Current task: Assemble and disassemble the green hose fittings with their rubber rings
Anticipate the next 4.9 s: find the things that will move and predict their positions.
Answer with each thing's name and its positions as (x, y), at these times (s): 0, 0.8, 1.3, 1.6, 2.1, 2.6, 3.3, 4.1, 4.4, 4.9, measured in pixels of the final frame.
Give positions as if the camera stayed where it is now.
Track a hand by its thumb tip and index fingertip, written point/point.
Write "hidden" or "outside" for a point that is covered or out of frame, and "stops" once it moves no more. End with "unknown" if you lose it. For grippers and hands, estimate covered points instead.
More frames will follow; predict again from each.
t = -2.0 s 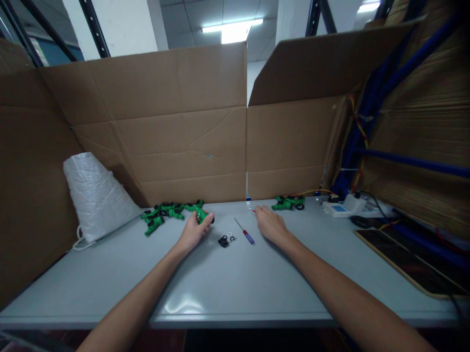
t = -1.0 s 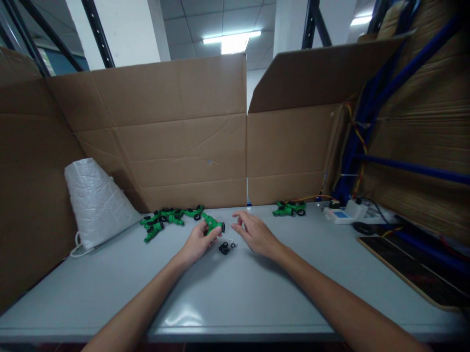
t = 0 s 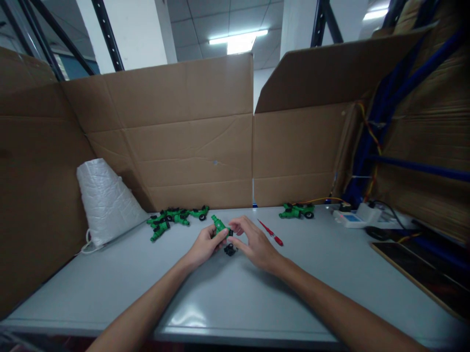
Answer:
black screw cap: (231, 232) (230, 231) (230, 230) (231, 230) (237, 228) (241, 234) (243, 237) stops
left hand: (229, 230)/(225, 239) (228, 229)/(224, 237) (227, 229)/(224, 236) (228, 230)/(223, 236) (226, 227)/(222, 236) (221, 222)/(218, 231) (220, 223)/(218, 230) (227, 232)/(216, 226) (225, 233)/(217, 225) (219, 220)/(219, 218)
right hand: (232, 239)/(230, 228) (232, 238)/(230, 231) (232, 237)/(232, 229) (233, 238)/(232, 229) (238, 234)/(234, 228) (241, 238)/(235, 233) (241, 239)/(237, 237) (238, 230)/(233, 220) (236, 231)/(232, 224) (242, 220)/(242, 231)

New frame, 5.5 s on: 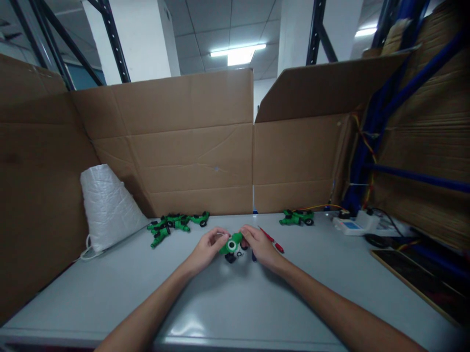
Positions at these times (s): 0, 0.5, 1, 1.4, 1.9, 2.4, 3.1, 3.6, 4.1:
green hose fitting: (232, 243) (229, 233) (218, 235) (216, 233) (217, 234) (217, 238) (218, 239) (215, 235) (221, 244)
red screwdriver: (273, 242) (267, 235) (262, 230) (237, 234) (232, 239) (233, 241) (232, 243) (232, 242) (232, 251)
small sealing ring: (232, 245) (232, 236) (222, 235) (221, 232) (223, 236) (223, 240) (220, 244) (219, 240) (221, 250)
left hand: (229, 237)/(231, 238) (227, 236)/(228, 242) (220, 227)/(223, 231) (218, 224)/(221, 231) (222, 229)/(224, 232) (223, 231)/(222, 242) (223, 230)/(220, 245) (220, 227)/(220, 239) (225, 233)/(224, 248)
right hand: (241, 228)/(242, 241) (250, 225)/(248, 225) (269, 227)/(266, 228) (238, 235)/(237, 237) (234, 242)/(229, 243) (235, 244)/(230, 245) (234, 246)/(230, 247) (235, 245)/(231, 247) (228, 255)/(232, 257)

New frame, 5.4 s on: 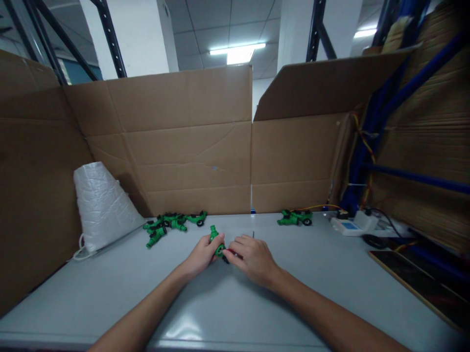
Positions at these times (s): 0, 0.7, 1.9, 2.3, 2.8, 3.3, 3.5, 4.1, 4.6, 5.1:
green hose fitting: (217, 242) (218, 242) (218, 244) (218, 242) (217, 243) (217, 240) (217, 237) (220, 243) (211, 237) (209, 233)
red screwdriver: (231, 251) (233, 247) (230, 250) (229, 248) (228, 248) (231, 246) (233, 245) (236, 252) (241, 246) (245, 242)
small sealing ring: (222, 249) (221, 249) (218, 249) (222, 249) (220, 250) (224, 249) (225, 244) (223, 254) (231, 246) (236, 240)
left hand: (224, 235)/(222, 249) (223, 233)/(222, 246) (223, 234)/(222, 249) (224, 233)/(222, 248) (224, 234)/(222, 249) (224, 232)/(220, 248) (224, 231)/(220, 247) (228, 237)/(222, 255) (221, 234)/(213, 244) (219, 231)/(209, 242)
right hand: (226, 251)/(233, 257) (229, 249)/(235, 254) (226, 251)/(232, 258) (226, 250)/(232, 253) (226, 251)/(232, 254) (228, 248)/(233, 252) (226, 250)/(234, 254) (222, 255)/(238, 261) (230, 247)/(243, 253) (234, 244)/(247, 247)

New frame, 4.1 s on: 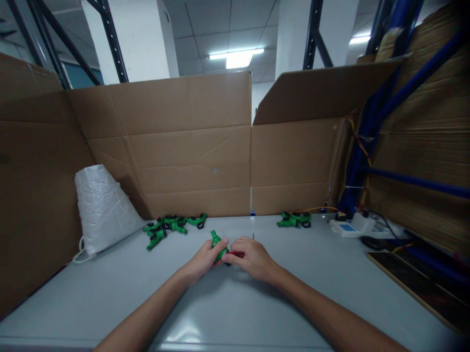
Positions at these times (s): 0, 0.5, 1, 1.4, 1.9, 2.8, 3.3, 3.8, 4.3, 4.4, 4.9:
green hose fitting: (220, 245) (211, 239) (209, 236) (209, 235) (208, 235) (215, 237) (220, 241) stops
red screwdriver: (236, 254) (242, 249) (246, 245) (246, 241) (253, 235) hidden hidden (267, 251) stops
small sealing ring: (223, 257) (231, 248) (235, 243) (234, 250) (230, 256) stops
left hand: (228, 239)/(222, 257) (221, 237)/(212, 246) (219, 234)/(209, 244) (218, 234)/(210, 245) (218, 234)/(210, 240) (221, 245)/(217, 232) (224, 245)/(224, 234) (200, 227)/(206, 223) (198, 231)/(197, 231) (198, 232)/(196, 233) (201, 228)/(198, 233)
right hand: (222, 258)/(238, 264) (229, 250)/(242, 256) (234, 246)/(246, 250) (234, 243)/(246, 251) (257, 235)/(254, 236) (239, 238)/(236, 237) (243, 236)/(239, 234) (265, 223)/(262, 224) (263, 228)/(265, 234) (264, 228)/(266, 234) (252, 225)/(256, 233)

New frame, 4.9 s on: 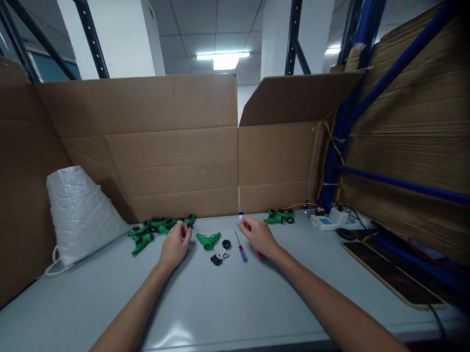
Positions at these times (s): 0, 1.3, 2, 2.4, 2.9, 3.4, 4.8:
green hose fitting: (208, 241) (208, 242) (206, 246) (207, 250) (207, 246) (210, 236) (212, 241)
small sealing ring: (220, 255) (220, 255) hidden hidden (221, 253) (224, 233) (223, 236)
left hand: (190, 230)/(187, 235) (210, 249)/(208, 240) (210, 247)/(202, 246) (210, 261)/(203, 246) (209, 252)/(203, 246) (206, 231)/(204, 239) (213, 237)/(213, 236)
right hand: (240, 224)/(244, 231) (231, 246)/(222, 238) (220, 267)/(214, 264) (221, 260)/(219, 260) (223, 249)/(222, 250) (222, 238)/(222, 235) (223, 234)/(225, 235)

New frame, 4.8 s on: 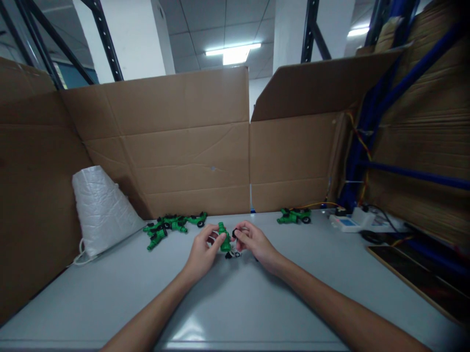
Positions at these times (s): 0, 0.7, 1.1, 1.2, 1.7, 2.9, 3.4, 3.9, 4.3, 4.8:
left hand: (225, 234)/(225, 234) (226, 238)/(227, 238) (225, 236)/(227, 233) (225, 236)/(227, 234) (228, 241)/(227, 238) (228, 235)/(231, 232) (215, 224)/(220, 232) (222, 229)/(221, 231) (222, 230)/(221, 231) (218, 226)/(224, 226)
right hand: (235, 231)/(237, 233) (231, 240)/(229, 234) (232, 236)/(227, 237) (232, 236)/(228, 239) (231, 239)/(229, 237) (232, 235)/(237, 242) (233, 238)/(233, 241) (238, 231)/(238, 225) (232, 236)/(232, 237) (234, 235)/(236, 236)

